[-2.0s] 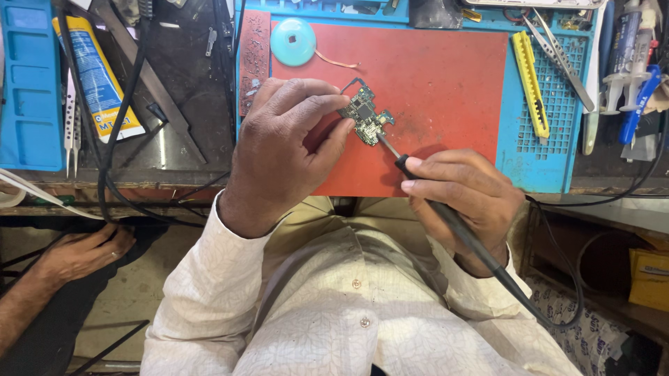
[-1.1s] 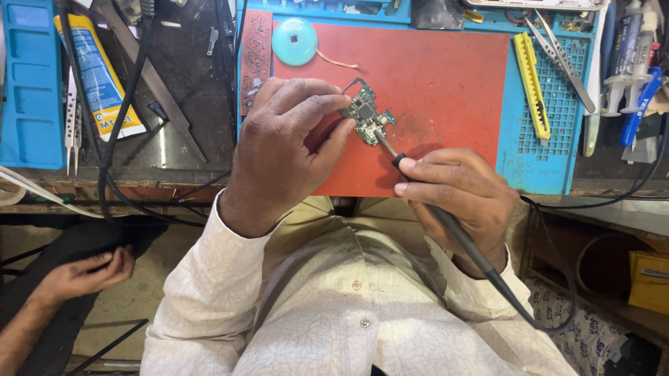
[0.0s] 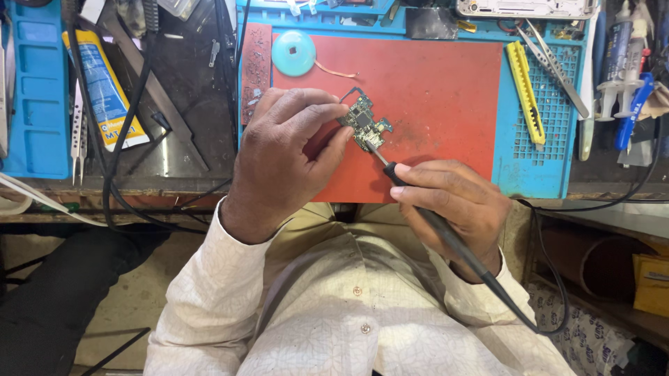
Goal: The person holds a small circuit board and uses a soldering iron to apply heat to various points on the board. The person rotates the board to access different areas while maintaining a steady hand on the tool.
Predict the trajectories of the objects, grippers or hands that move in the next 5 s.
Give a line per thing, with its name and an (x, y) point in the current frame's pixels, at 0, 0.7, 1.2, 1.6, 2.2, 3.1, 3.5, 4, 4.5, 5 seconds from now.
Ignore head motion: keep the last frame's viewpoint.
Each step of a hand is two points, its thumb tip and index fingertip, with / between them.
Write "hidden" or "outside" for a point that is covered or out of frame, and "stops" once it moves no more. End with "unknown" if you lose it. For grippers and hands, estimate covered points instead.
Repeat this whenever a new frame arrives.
dark grey soldering iron: (435, 220) (443, 216) (441, 218) (444, 212) (443, 212) (447, 211) (446, 211) (445, 219) stops
right hand: (403, 196)/(401, 189) (404, 188)/(407, 178) (397, 191)/(402, 180) (401, 187)/(407, 176) (402, 189)/(408, 178) (402, 189)/(411, 174) (402, 187)/(409, 175) (401, 195)/(403, 194) stops

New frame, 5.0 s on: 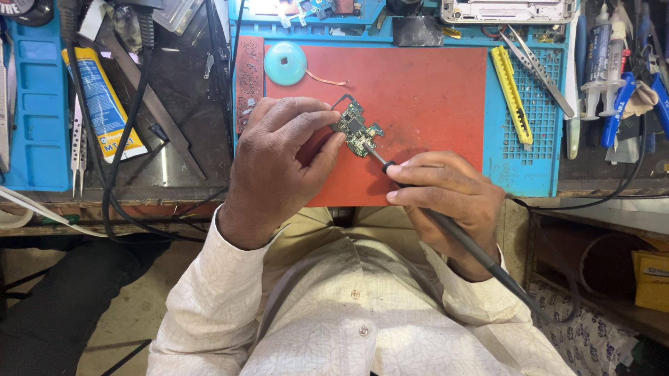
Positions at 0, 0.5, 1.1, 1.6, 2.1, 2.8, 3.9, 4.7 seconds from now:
right hand: (394, 195)/(394, 193) (400, 196)/(397, 190) (401, 195)/(400, 185) (403, 197)/(404, 185) (399, 190)/(403, 181) stops

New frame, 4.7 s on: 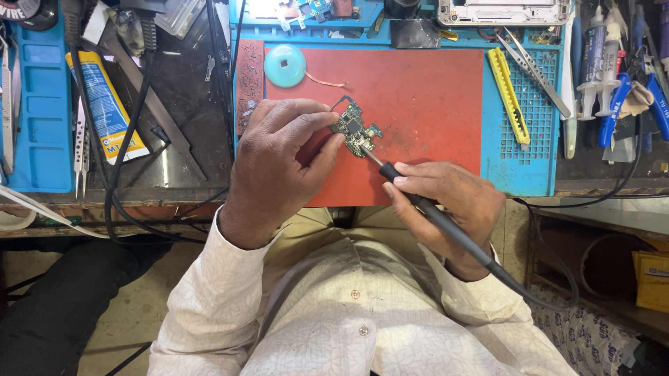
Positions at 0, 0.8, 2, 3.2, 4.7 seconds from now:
right hand: (392, 186)/(403, 176) (393, 186)/(403, 176) (393, 192)/(397, 181) (393, 196)/(393, 189) (394, 197)/(391, 192)

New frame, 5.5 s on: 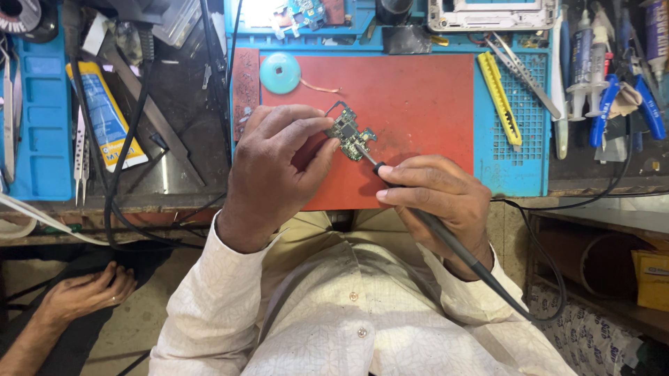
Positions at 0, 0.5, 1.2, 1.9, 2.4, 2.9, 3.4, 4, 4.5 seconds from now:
dark grey soldering iron: (425, 217) (427, 219) (435, 220) (433, 215) (427, 215) (435, 212) stops
right hand: (387, 197)/(385, 193) (388, 198)/(387, 192) (392, 200)/(389, 193) (390, 198)/(388, 192) (394, 197)/(392, 187) (393, 189)/(396, 180) (389, 190)/(394, 180) (390, 187)/(397, 178) (393, 187)/(400, 177)

